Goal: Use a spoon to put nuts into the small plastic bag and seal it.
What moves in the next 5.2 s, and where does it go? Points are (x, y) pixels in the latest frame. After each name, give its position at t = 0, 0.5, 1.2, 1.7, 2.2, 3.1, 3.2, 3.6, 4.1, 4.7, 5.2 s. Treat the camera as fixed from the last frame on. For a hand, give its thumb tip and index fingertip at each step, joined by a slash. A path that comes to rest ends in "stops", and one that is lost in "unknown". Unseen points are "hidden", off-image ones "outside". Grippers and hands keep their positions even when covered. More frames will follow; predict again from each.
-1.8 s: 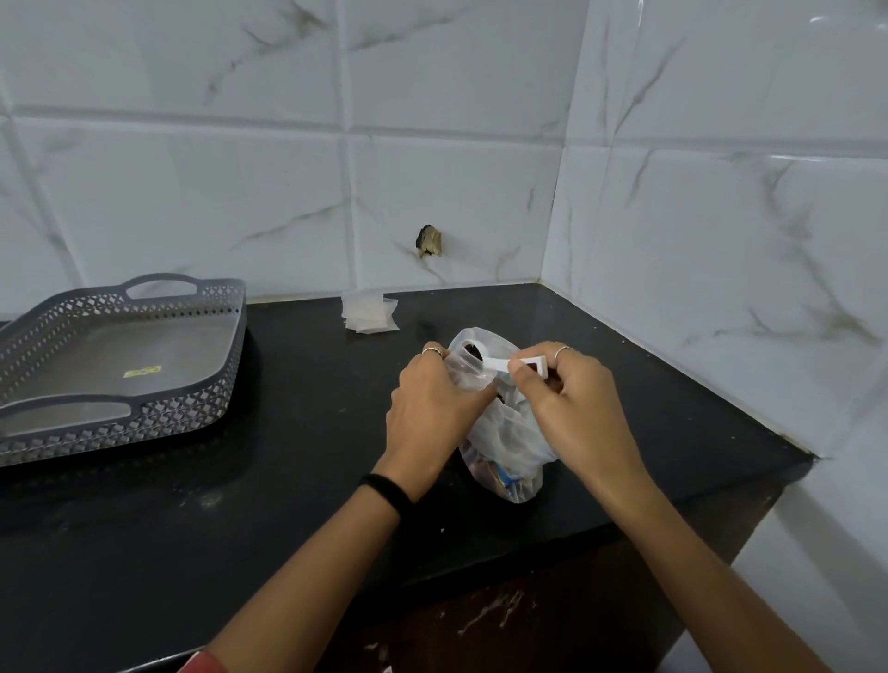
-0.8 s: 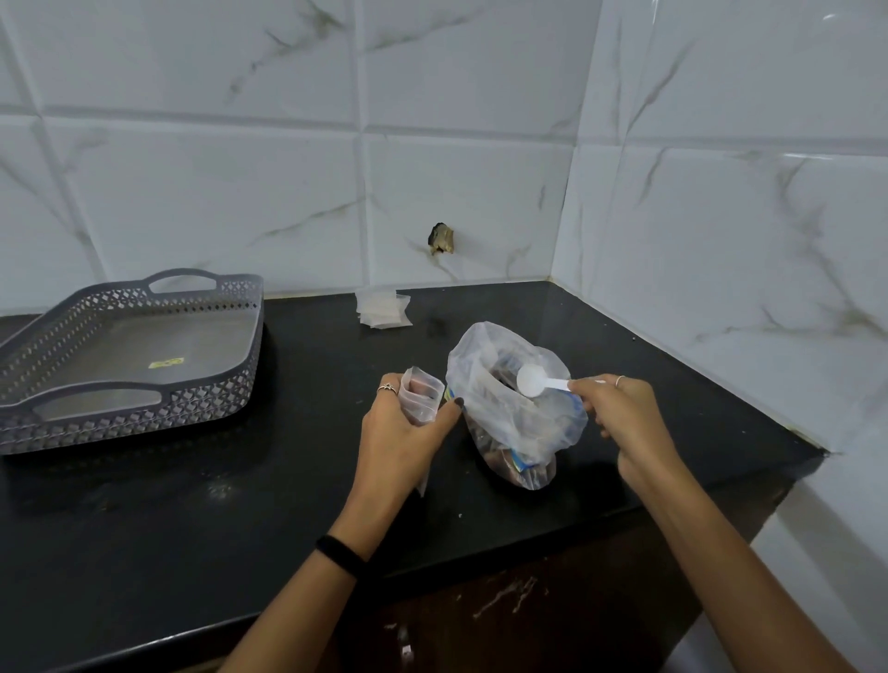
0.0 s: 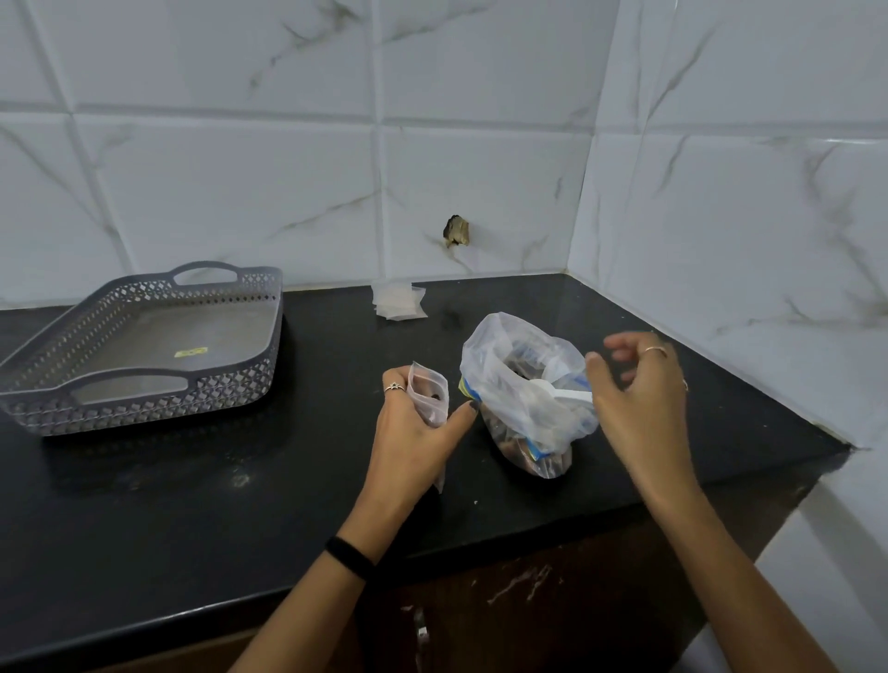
small clear zip bag: (429, 397) (409, 398) (411, 412) (411, 428) (386, 422) (338, 371) (334, 368) (331, 371) (323, 369) stops
small clear zip bag: hidden hidden hidden hidden hidden hidden hidden hidden hidden (372, 269) (357, 312)
left hand: (476, 401)/(428, 371) (467, 407)/(412, 378) (393, 366)/(403, 376) (399, 379)/(406, 377) (366, 380)/(361, 386) (299, 373)/(309, 345) (303, 380)/(312, 353) (316, 379)/(320, 366) (316, 368)/(320, 355) (322, 367)/(326, 350) (303, 354)/(309, 339)
right hand: (581, 355)/(592, 345) (428, 393)/(429, 400) (431, 368)/(428, 368) (431, 372)/(424, 374) (418, 381)/(418, 386) (361, 352)/(351, 356) (357, 350)/(349, 352) (365, 335)/(371, 331) (380, 313)/(392, 297) (391, 271)/(384, 274) (396, 307)/(371, 304)

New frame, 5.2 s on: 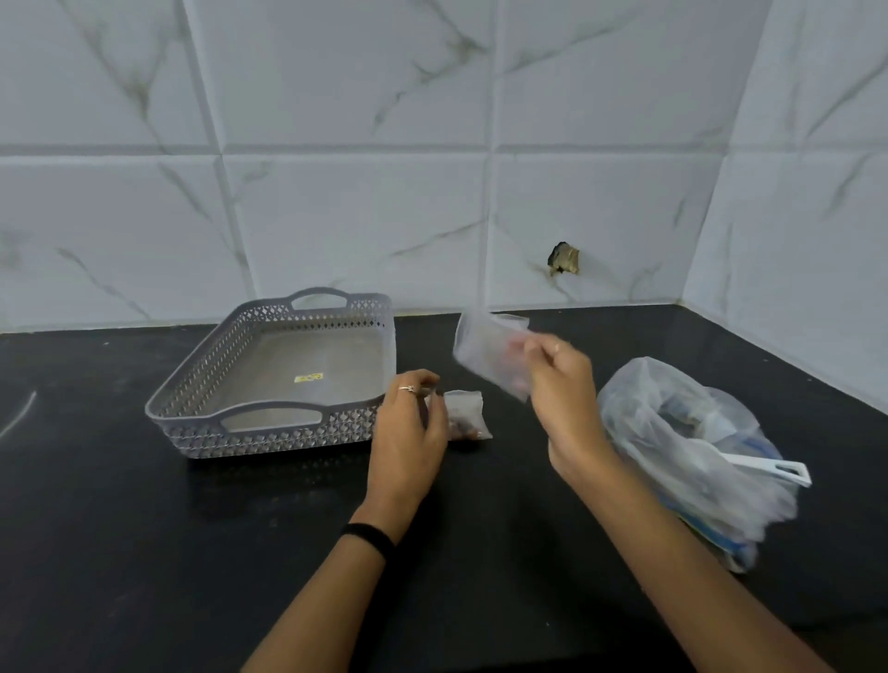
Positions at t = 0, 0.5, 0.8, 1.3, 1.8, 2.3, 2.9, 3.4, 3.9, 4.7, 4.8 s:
small clear zip bag: (493, 352) (517, 449) (519, 457) (543, 423) (534, 428) (546, 442) (550, 472) (545, 454) (545, 466) (565, 477) (572, 476)
left hand: (432, 394)/(437, 378) (467, 431)/(498, 429) (494, 442)/(520, 437) (533, 435)/(529, 420) (503, 440)/(509, 422) (514, 452)/(523, 436) (567, 540)/(558, 427) (540, 501)/(532, 414) (533, 490)/(524, 427) (591, 507)/(550, 435) (601, 509)/(563, 440)
right hand: (536, 350)/(508, 344) (551, 444)/(527, 435) (541, 451)/(523, 451) (545, 427)/(541, 459) (560, 453)/(569, 479) (545, 443)/(544, 450) (553, 480)/(534, 484) (565, 469)/(571, 476) (566, 469)/(557, 470) (573, 490)/(589, 522) (585, 485)/(597, 520)

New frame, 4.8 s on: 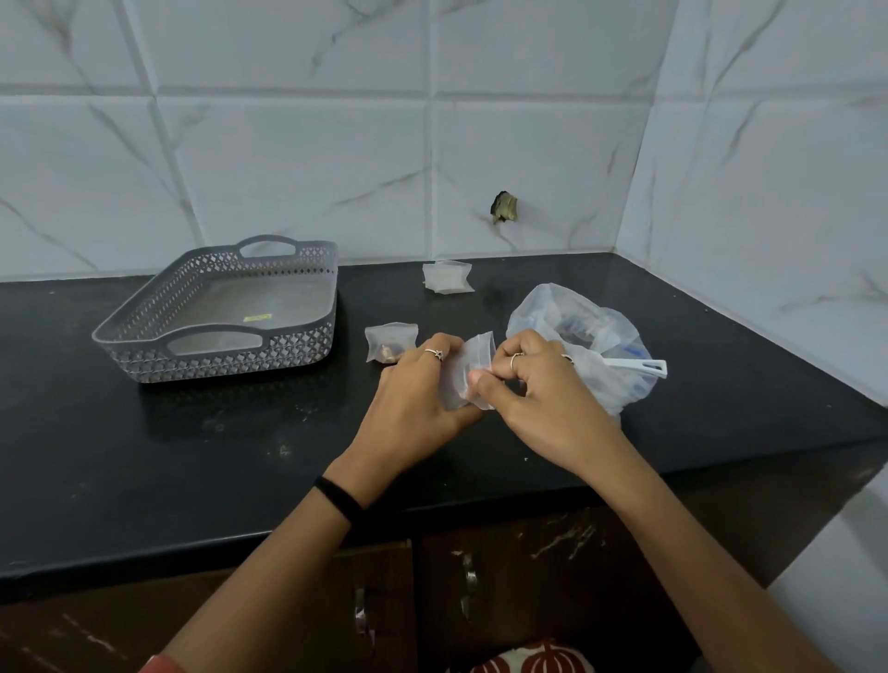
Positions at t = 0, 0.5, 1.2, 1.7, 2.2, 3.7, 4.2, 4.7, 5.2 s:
white plastic spoon: (623, 364) (621, 362) (622, 364) (587, 350) (582, 361) (613, 349) (613, 339) (569, 345) (585, 318)
small clear zip bag: (468, 370) (495, 371) (559, 386) (537, 391) (532, 383) (526, 370) (539, 355) (532, 351) (529, 346)
left hand: (493, 397)/(466, 346) (517, 392)/(501, 356) (574, 415)/(572, 340) (548, 415)/(535, 352) (552, 404)/(542, 365) (550, 385)/(535, 357) (570, 368)/(526, 351) (560, 364)/(529, 363) (548, 365)/(515, 358)
right hand: (472, 371)/(483, 400) (656, 350)/(666, 351) (636, 367)/(646, 366) (602, 341)/(594, 336) (592, 354)/(577, 360) (644, 362)/(611, 368) (646, 347)/(614, 359) (603, 362)/(576, 338) (630, 318)/(604, 307)

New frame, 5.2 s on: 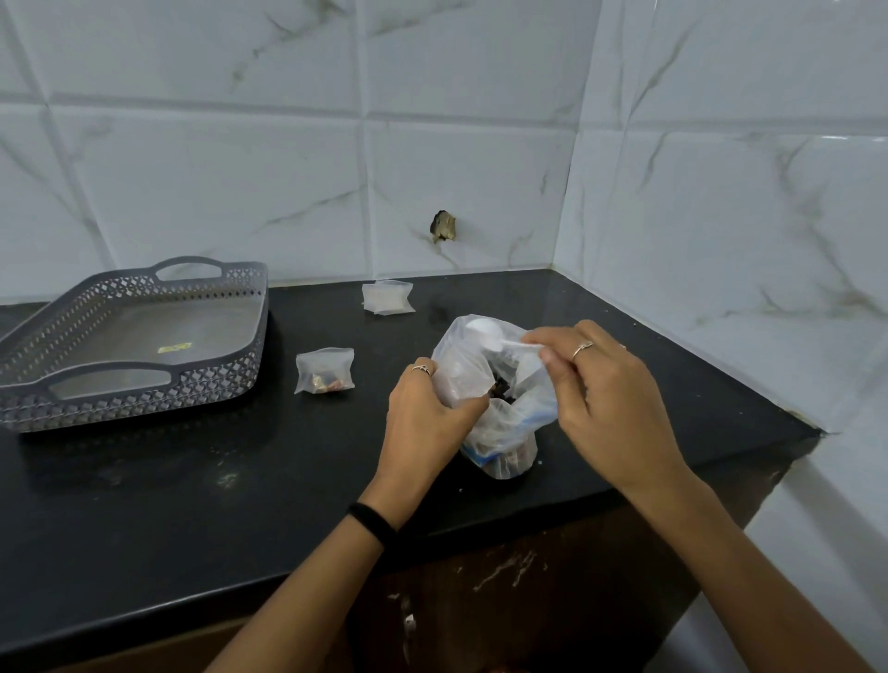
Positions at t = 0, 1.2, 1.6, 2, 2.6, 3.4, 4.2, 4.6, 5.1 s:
white plastic spoon: (511, 344) (542, 404) (538, 399) (553, 385) (517, 350) (487, 368) (508, 324) (536, 397) (531, 407)
small clear zip bag: (462, 372) (475, 369) (449, 375) (451, 372) (455, 372) (445, 372) (421, 362) (431, 390) (454, 388)
left hand: (481, 390)/(448, 384) (499, 398)/(489, 392) (468, 400)/(457, 389) (470, 389)/(448, 379) (473, 389)/(443, 374) (474, 384)/(445, 379) (450, 368)/(429, 366) (464, 393)/(440, 387) (487, 405)/(480, 393)
right hand: (553, 343)/(530, 332) (550, 402)/(535, 402) (556, 401)/(536, 402) (583, 389)/(558, 389) (550, 355)/(526, 355) (505, 365)/(476, 352) (542, 333)/(516, 320) (554, 389)/(535, 383) (552, 408)/(531, 411)

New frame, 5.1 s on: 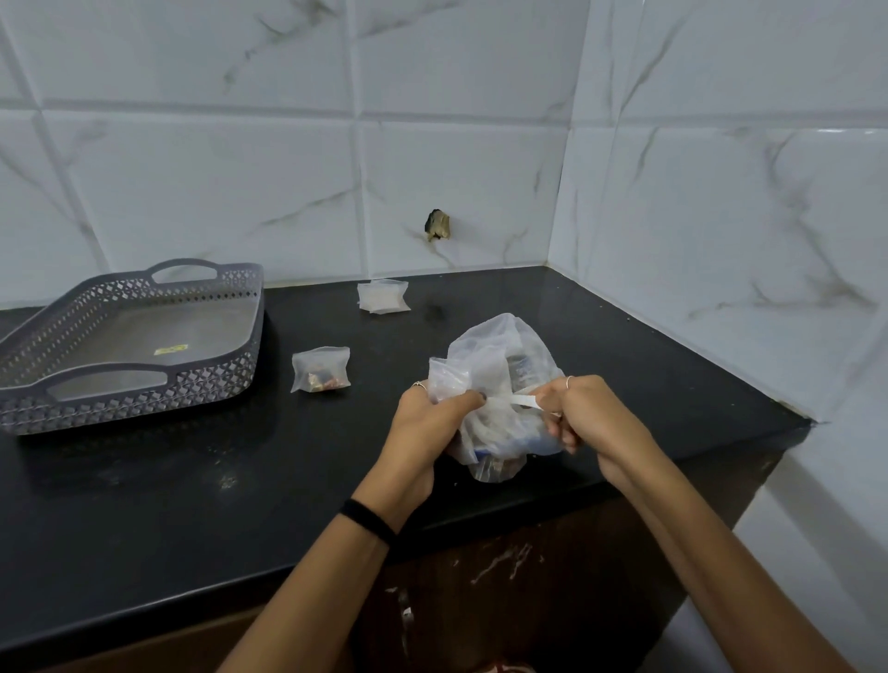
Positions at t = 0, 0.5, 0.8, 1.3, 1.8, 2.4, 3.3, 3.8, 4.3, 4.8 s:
white plastic spoon: (524, 401) (524, 395) (532, 379) (483, 342) (429, 370) (532, 370) (527, 387) (525, 397) stops
small clear zip bag: (448, 384) (419, 384) (412, 384) (416, 383) (408, 388) (409, 392) (391, 391) (387, 406) (395, 418) (374, 423)
large plastic bag of nuts: (504, 397) (491, 398) (485, 398) (482, 388) stops
left hand: (481, 400)/(474, 389) (459, 403)/(454, 392) (446, 403)/(440, 393) (452, 390)/(423, 378) (452, 389)/(418, 369) (442, 400)/(414, 388) (433, 386)/(398, 382) (442, 418)/(378, 367) (369, 378)/(375, 390) (355, 384)/(362, 395)
right hand: (545, 402)/(525, 405) (541, 399)/(521, 404) (558, 385)/(536, 388) (516, 349)/(486, 350) (467, 410)/(445, 367) (557, 377)/(551, 371) (427, 396)/(440, 370) (410, 376)/(409, 381) (428, 362)/(419, 371) (385, 379)/(387, 379)

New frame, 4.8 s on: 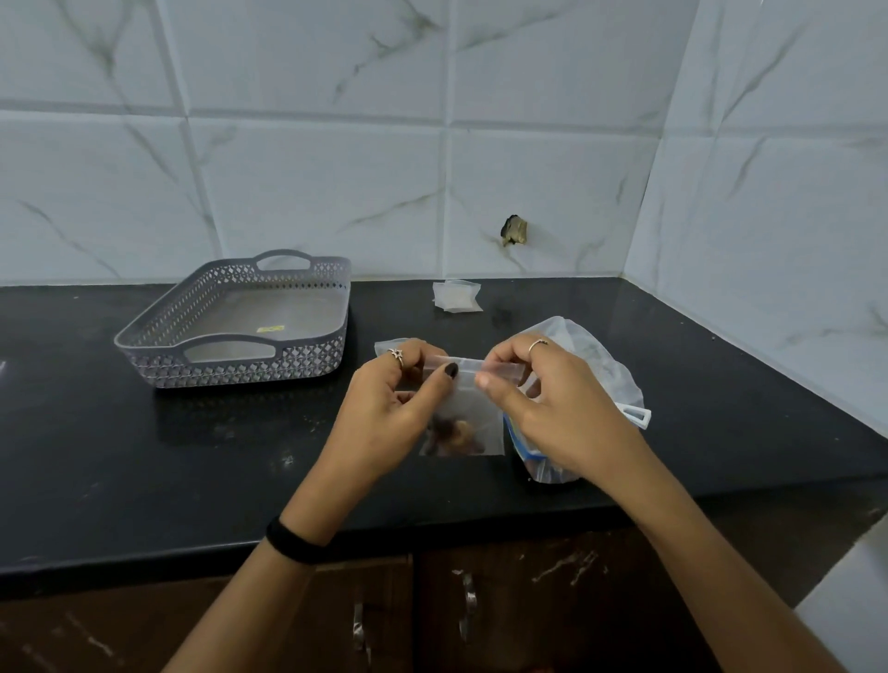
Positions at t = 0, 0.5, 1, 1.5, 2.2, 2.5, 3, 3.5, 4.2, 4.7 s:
small clear zip bag: (466, 408) (463, 416) (430, 442) (403, 410) (410, 337) (416, 336) (424, 351) (412, 346) (426, 355) (426, 355)
left hand: (453, 369)/(458, 381) (457, 385)/(462, 392) (428, 404)/(432, 409) (390, 396)/(402, 399) (407, 354)/(401, 320) (418, 350)/(401, 322) (428, 362)/(411, 341) (419, 343)/(401, 335) (373, 337)/(382, 331) (377, 336)/(386, 332)
right hand: (479, 368)/(480, 369) (468, 378)/(471, 388) (443, 401)/(447, 411) (408, 398)/(405, 405) (431, 343)/(440, 337) (446, 339)/(434, 331) (449, 360)/(443, 363) (437, 324)/(434, 314) (433, 308)/(452, 297) (453, 282)/(457, 281)

